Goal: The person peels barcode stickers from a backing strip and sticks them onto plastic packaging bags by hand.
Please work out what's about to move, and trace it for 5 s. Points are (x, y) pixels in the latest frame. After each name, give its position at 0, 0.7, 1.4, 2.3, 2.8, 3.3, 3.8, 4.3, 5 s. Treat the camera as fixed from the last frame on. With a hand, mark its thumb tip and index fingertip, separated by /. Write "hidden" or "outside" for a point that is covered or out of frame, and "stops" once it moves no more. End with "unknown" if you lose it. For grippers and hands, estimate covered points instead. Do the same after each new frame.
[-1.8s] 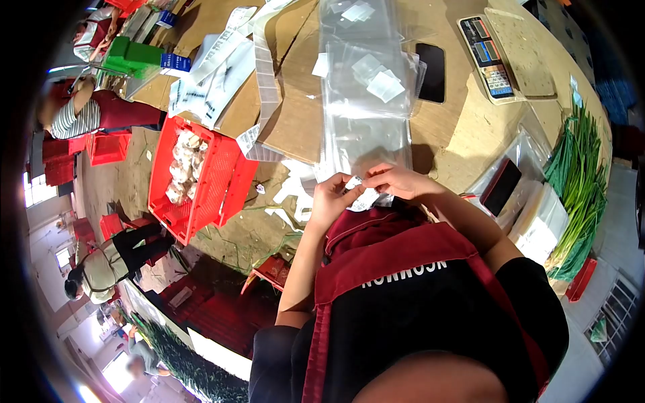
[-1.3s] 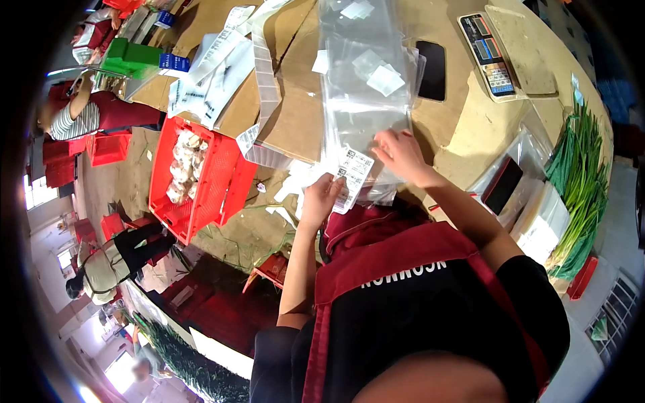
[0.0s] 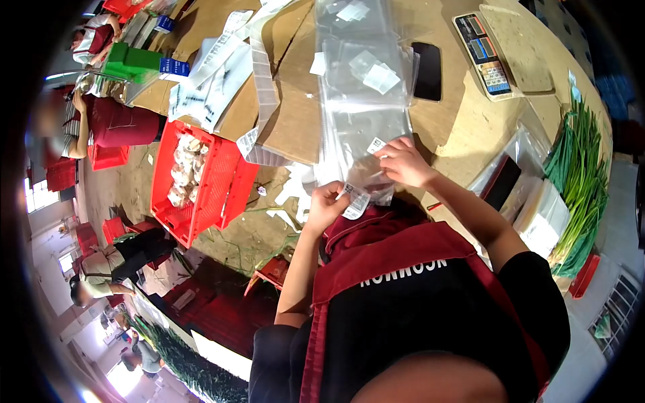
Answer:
barcode sticker backing strip: (354, 200) (364, 190) (353, 185) (360, 190) (360, 185) (353, 185) (365, 186) (347, 187) (355, 195)
white barcode sticker: (376, 146) (379, 75) hidden hidden hidden hidden hidden hidden hidden
white barcode sticker: hidden hidden (380, 136) (369, 109) (369, 109) (369, 109) hidden hidden hidden
white barcode sticker: hidden hidden hidden (361, 175) (359, 166) (377, 139) (386, 89) (386, 89) hidden
clear plastic bag: (367, 153) (370, 78) hidden hidden hidden hidden hidden hidden hidden
clear plastic bag: hidden (366, 149) (368, 148) (366, 109) (366, 109) (366, 109) hidden hidden hidden
clear plastic bag: hidden hidden hidden (370, 155) (370, 155) (368, 153) (372, 80) (372, 80) hidden
left hand: (349, 197)/(347, 199) (360, 183)/(361, 177) (353, 174)/(351, 170) (362, 181)/(360, 176) (357, 172)/(351, 174) (350, 180)/(347, 179) (366, 179)/(366, 176) (352, 176)/(340, 179) (355, 187)/(350, 186)
right hand: (386, 171)/(386, 166) (375, 156)/(380, 153) (382, 174)/(381, 162) (369, 175)/(369, 169) (367, 171)/(370, 169) (385, 166)/(385, 159) (376, 159)/(380, 157) (391, 141)/(400, 127) (384, 164)/(386, 161)

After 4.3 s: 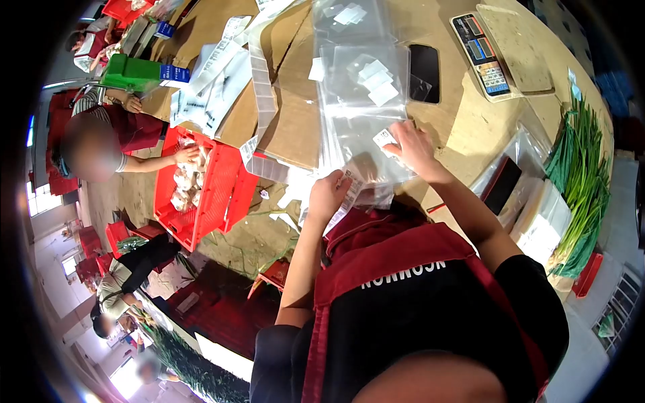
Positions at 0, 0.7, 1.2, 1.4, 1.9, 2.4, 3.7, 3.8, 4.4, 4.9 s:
barcode sticker backing strip: (347, 191) (354, 199) (350, 198) (350, 198) (363, 191) (347, 202) (358, 199) (357, 199) stops
white barcode sticker: (385, 141) (381, 141) (383, 141) (386, 143) (386, 113) (384, 82) hidden hidden hidden hidden
white barcode sticker: hidden hidden hidden hidden hidden (379, 155) (366, 112) stops
white barcode sticker: hidden hidden hidden hidden hidden hidden hidden (359, 182) (376, 155) (384, 142)
clear plastic bag: (370, 149) (370, 149) (370, 152) (371, 151) (374, 77) (374, 77) hidden hidden hidden hidden
left hand: (351, 180)/(340, 183) (354, 191)/(349, 190) (347, 189)/(344, 190) (346, 190)/(342, 191) (363, 186)/(363, 184) (349, 186)/(338, 190) (357, 190)/(354, 187) (356, 188)/(356, 183) (354, 188)/(342, 193) (349, 191)/(344, 193)
right hand: (390, 145)/(399, 130) (383, 168)/(385, 165) (385, 174)/(390, 169) (386, 171)/(390, 169) (411, 113)/(414, 113) (378, 157)/(382, 147) (368, 186)/(372, 180) (364, 192)/(365, 185) (376, 155)/(380, 150) (387, 161)/(388, 157)

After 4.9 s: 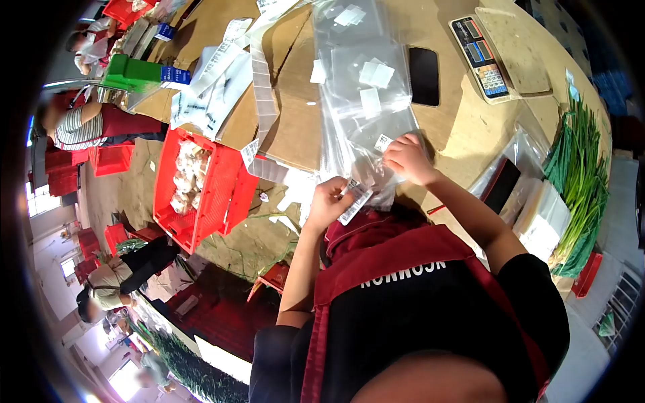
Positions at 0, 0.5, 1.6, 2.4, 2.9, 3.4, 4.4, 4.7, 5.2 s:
barcode sticker backing strip: (354, 200) (371, 197) (346, 192) (318, 182) (312, 180) (310, 179) (310, 186) (316, 213) (303, 200)
white barcode sticker: (384, 144) (386, 75) hidden hidden hidden hidden hidden hidden hidden
white barcode sticker: hidden (369, 181) (389, 145) hidden hidden hidden hidden hidden hidden
clear plastic bag: (380, 149) (377, 80) (377, 80) hidden hidden hidden hidden hidden hidden
clear plastic bag: hidden (384, 151) (382, 154) (355, 82) (327, 47) stops
clear plastic bag: hidden hidden hidden (362, 151) (362, 151) (350, 134) (351, 137) (352, 142) (375, 139)
left hand: (350, 193)/(345, 195) (370, 188)/(371, 185) (343, 185)/(338, 190) (350, 177)/(347, 172) (345, 174)/(344, 171) (346, 172)/(345, 170) (328, 192)/(324, 184) (313, 212)/(310, 210) (307, 214)/(308, 207)
right hand: (388, 163)/(388, 159) (378, 187)/(382, 182) (395, 158)/(397, 155) (370, 151)/(353, 126) (345, 98)/(336, 81) (342, 104)/(334, 86) (338, 105)/(328, 90) (342, 110)/(334, 93) (366, 106)/(364, 91)

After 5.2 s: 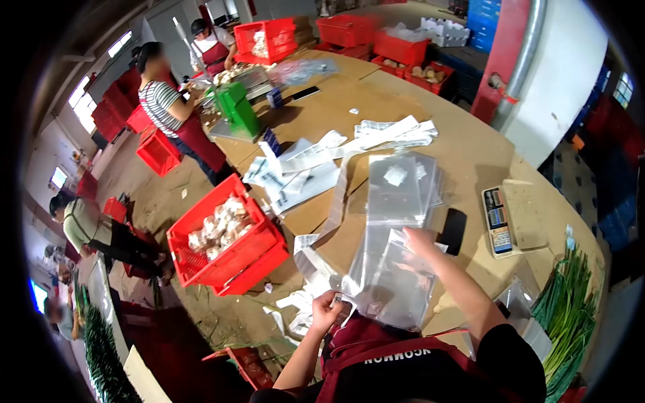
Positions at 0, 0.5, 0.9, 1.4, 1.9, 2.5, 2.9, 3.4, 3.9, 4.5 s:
barcode sticker backing strip: (341, 292) (366, 302) (363, 308) (371, 315) (374, 311) (373, 308) (370, 300) (380, 305) (373, 304) (368, 310)
white barcode sticker: hidden (369, 294) (394, 275) (410, 273) (410, 273) (405, 275) (415, 237) (425, 193) stops
white barcode sticker: hidden hidden hidden hidden hidden hidden hidden (383, 296) (405, 271) (405, 272)
clear plastic bag: (405, 270) (411, 264) (411, 264) (411, 264) (411, 264) (408, 264) (431, 201) stops
left hand: (339, 303)/(343, 299) (372, 297)/(367, 299) (365, 295)/(359, 299) (369, 310)/(366, 310) (372, 308)/(370, 309) (371, 305)/(367, 308) (370, 298)/(369, 301) (384, 298)/(383, 299) (376, 301)/(368, 301) (373, 301)/(367, 304)
right hand: (406, 244)/(408, 233) (373, 299)/(373, 299) (397, 277)/(400, 277) (403, 306)/(408, 294) (404, 309)/(407, 304) (409, 289)/(409, 286) (475, 183)/(478, 179) (387, 303)/(389, 302) (408, 274)/(414, 268) (410, 281)/(411, 280)

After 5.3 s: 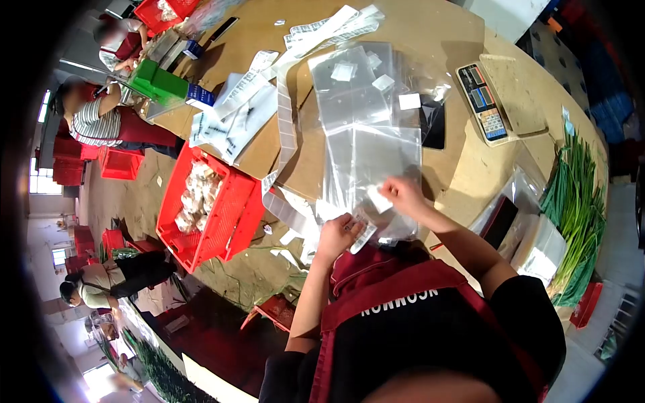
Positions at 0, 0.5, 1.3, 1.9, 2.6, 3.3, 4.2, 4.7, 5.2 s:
barcode sticker backing strip: (361, 230) (363, 237) (357, 245) (375, 231) (357, 233) (355, 227) (349, 221) stops
white barcode sticker: (379, 198) (396, 181) (392, 115) stops
white barcode sticker: hidden hidden hidden (375, 220) (361, 220) (361, 214) (382, 177) (379, 180) (377, 183)
clear plastic bag: (385, 175) (385, 175) (381, 175) (389, 111) stops
left hand: (362, 224)/(352, 226) (358, 231)/(355, 234) (359, 235)/(354, 240) (374, 229)/(374, 219) (361, 224)/(358, 223) (358, 219)/(355, 215) (340, 220)/(340, 215) (344, 226)/(342, 232) (352, 226)/(348, 230)
right hand: (381, 195)/(384, 191) (395, 213)/(395, 207) (386, 218)/(386, 212) (377, 225)/(382, 216) (367, 224)/(371, 222) (361, 221)/(365, 217) (383, 205)/(387, 185) (390, 224)/(390, 216) (385, 229)/(385, 221)

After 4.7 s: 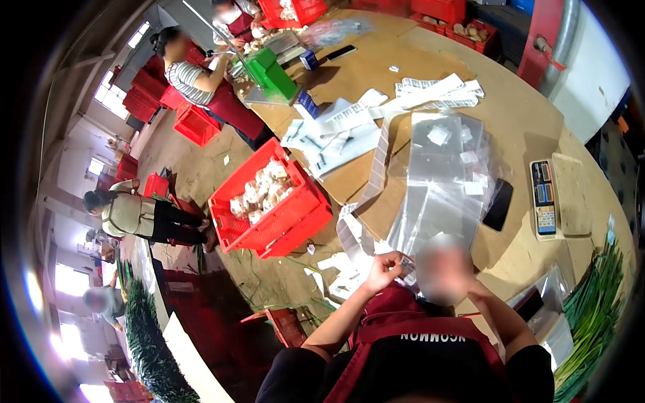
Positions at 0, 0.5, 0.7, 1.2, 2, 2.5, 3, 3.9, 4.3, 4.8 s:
barcode sticker backing strip: (406, 270) (407, 268) (408, 279) (413, 279) (407, 281) (406, 283) (403, 276) (417, 277) (421, 274) (416, 281)
white barcode sticker: (439, 241) (436, 243) (434, 244) (450, 225) (481, 186) stops
white barcode sticker: hidden hidden hidden hidden (417, 268) (445, 244) (445, 246) (448, 246) (469, 212) (469, 212)
clear plastic bag: (444, 225) (444, 225) (442, 233) (477, 194) (488, 190) stops
clear plastic bag: hidden hidden hidden (446, 244) (446, 244) (446, 244) (446, 244) (440, 246) (455, 216) (449, 219)
left hand: (402, 267)/(399, 271) (408, 270)/(404, 272) (410, 272)/(406, 274) (413, 273)/(413, 273) (412, 270)/(412, 267) (409, 278)/(405, 274) (404, 267)/(402, 272) (415, 277)/(414, 271) (421, 271)/(419, 268) (416, 271)/(421, 268)
right hand: (434, 281)/(436, 275) (428, 284)/(431, 278) (430, 279)/(431, 276) (481, 229)/(487, 220) (419, 273)/(423, 272) (448, 251)/(457, 235) (447, 261)/(448, 261) (448, 259)/(448, 255) (479, 232)/(480, 228) (423, 274)/(425, 272)

